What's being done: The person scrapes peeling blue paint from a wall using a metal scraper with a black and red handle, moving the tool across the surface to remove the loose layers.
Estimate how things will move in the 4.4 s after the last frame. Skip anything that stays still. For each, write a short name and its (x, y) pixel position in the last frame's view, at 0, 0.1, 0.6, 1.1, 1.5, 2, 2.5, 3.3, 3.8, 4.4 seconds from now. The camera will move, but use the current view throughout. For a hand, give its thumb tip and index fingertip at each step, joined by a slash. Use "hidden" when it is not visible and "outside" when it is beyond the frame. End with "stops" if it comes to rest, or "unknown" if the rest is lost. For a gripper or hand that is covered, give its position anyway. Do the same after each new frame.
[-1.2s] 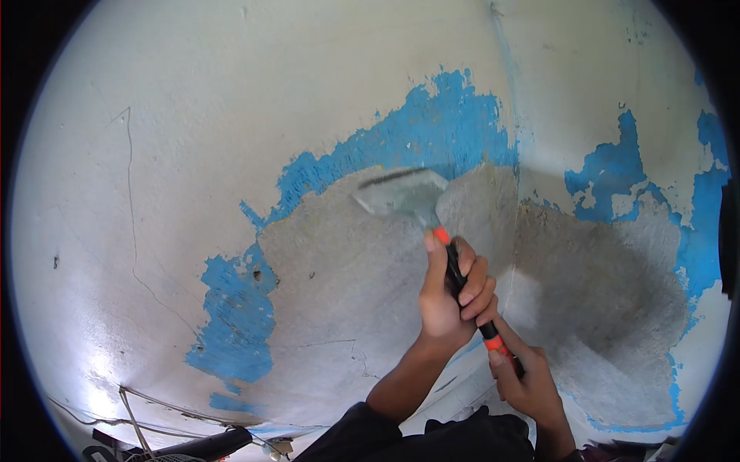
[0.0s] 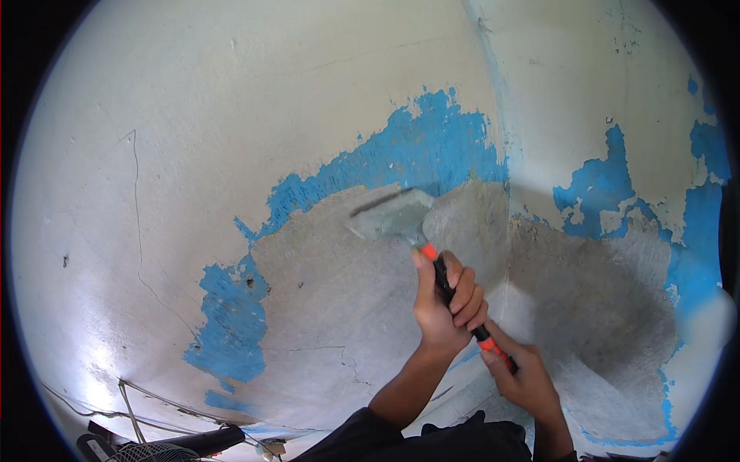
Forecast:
metal scraper with black and red handle: (431, 255) (432, 263) (433, 251) (424, 260) (429, 261) (429, 240) (426, 251) (430, 250) (425, 252) (420, 252)

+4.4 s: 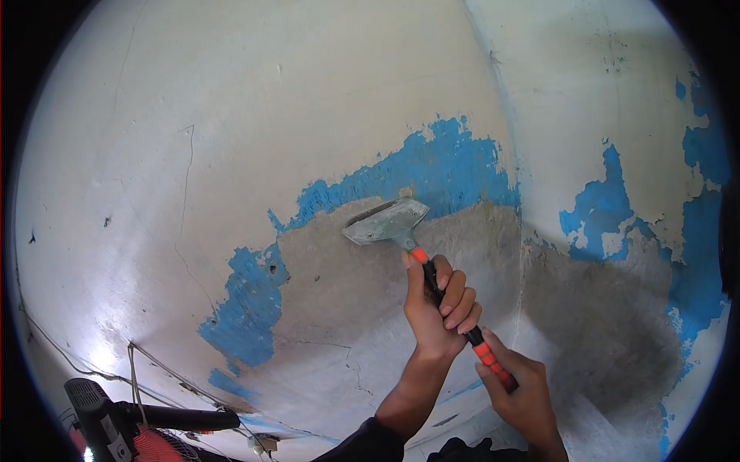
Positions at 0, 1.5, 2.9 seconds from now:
right hand: (479, 370)/(486, 333) (466, 373)/(476, 335) (459, 376)/(472, 334)

